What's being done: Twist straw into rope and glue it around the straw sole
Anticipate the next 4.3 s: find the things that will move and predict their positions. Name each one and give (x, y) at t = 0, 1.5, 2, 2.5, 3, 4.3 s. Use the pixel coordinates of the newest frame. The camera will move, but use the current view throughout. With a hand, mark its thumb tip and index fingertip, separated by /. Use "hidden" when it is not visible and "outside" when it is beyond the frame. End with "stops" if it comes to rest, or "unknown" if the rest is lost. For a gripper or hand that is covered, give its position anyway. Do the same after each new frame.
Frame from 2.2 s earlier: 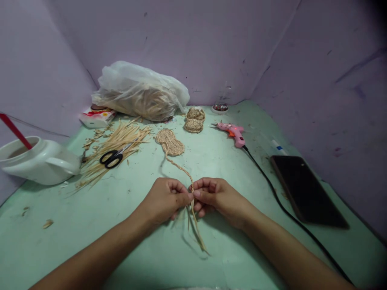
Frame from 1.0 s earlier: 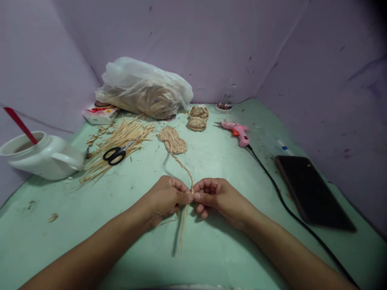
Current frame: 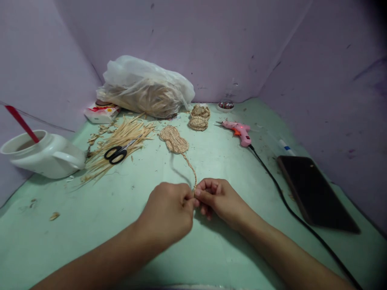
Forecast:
left hand: (191, 200)/(191, 209) (191, 191)/(194, 198) (191, 192)/(190, 195) (192, 192)/(189, 199) (189, 200)/(187, 207) (187, 194)/(186, 204)
right hand: (188, 192)/(197, 197) (198, 190)/(197, 195) (203, 201)/(197, 203) (197, 190)/(195, 190) (187, 171)/(190, 175) (189, 192)/(193, 195)

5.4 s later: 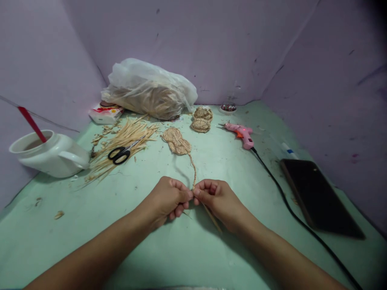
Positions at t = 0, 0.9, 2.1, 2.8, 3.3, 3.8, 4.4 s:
right hand: (189, 191)/(193, 195) (196, 205)/(191, 210) (193, 192)/(195, 193) (191, 192)/(195, 194) (192, 196)/(197, 196) (195, 194)/(195, 194) (194, 206)/(189, 210)

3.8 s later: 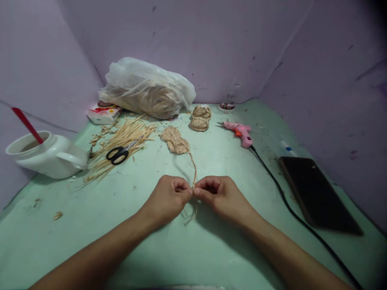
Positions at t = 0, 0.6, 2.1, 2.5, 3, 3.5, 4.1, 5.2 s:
left hand: (193, 192)/(191, 200) (191, 189)/(190, 193) (195, 192)/(194, 200) (196, 190)/(193, 199) (193, 190)/(190, 200) (194, 202)/(196, 208) (198, 191)/(198, 193) (191, 187)/(188, 190)
right hand: (194, 193)/(194, 194) (193, 205)/(188, 209) (189, 193)/(195, 197) (195, 196)/(195, 194) (192, 190)/(196, 192) (191, 185)/(196, 189) (189, 186)/(195, 192) (191, 204)/(192, 211)

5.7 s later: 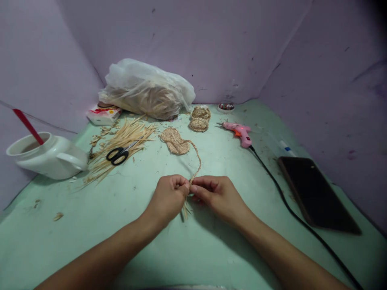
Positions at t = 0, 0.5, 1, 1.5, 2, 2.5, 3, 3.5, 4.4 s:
twisted straw rope with attached sole: (200, 164) (202, 163) (199, 163) (198, 164) (199, 165) (201, 166) (198, 164) (195, 154) (195, 159)
left hand: (190, 189)/(190, 194) (192, 194)/(193, 202) (195, 187)/(196, 187) (192, 190)/(192, 193) (190, 190)/(188, 191) (192, 192)/(189, 194) (197, 203)/(192, 209) (191, 182)/(188, 187) (186, 186)/(185, 190)
right hand: (192, 187)/(189, 190) (193, 183)/(195, 187) (190, 184)/(194, 187) (191, 186)/(192, 192) (194, 196)/(192, 202) (195, 190)/(198, 202) (196, 167)/(196, 169) (194, 150)/(191, 150) (189, 186)/(191, 187)

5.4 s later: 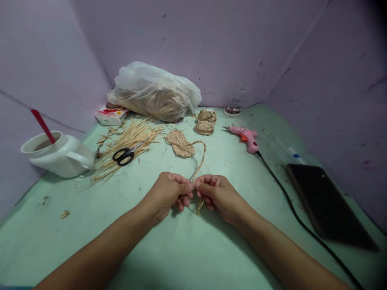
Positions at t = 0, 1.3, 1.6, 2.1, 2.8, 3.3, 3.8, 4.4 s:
right hand: (192, 186)/(196, 190) (193, 203)/(187, 209) (203, 176)/(202, 184) (197, 185)/(196, 190) (192, 183)/(191, 188) (194, 188)/(194, 192) (197, 186)/(196, 188) (194, 183)/(197, 188)

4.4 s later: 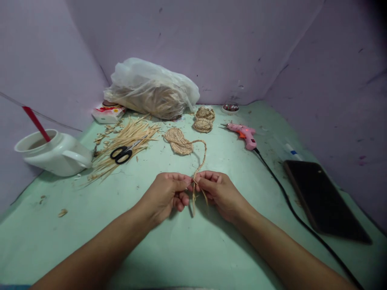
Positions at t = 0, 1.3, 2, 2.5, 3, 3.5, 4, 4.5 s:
left hand: (191, 182)/(192, 184) (191, 189)/(193, 189) (190, 191)/(190, 190) (190, 189)/(190, 189) (191, 189)/(190, 189) (191, 191)/(191, 193) (194, 200)/(200, 200) (193, 182)/(190, 181)
right hand: (192, 180)/(194, 185) (189, 183)/(189, 188) (195, 186)/(193, 192) (195, 197)/(194, 204) (200, 175)/(200, 185) (192, 189)/(195, 197) (196, 187)/(196, 189) (192, 182)/(196, 189)

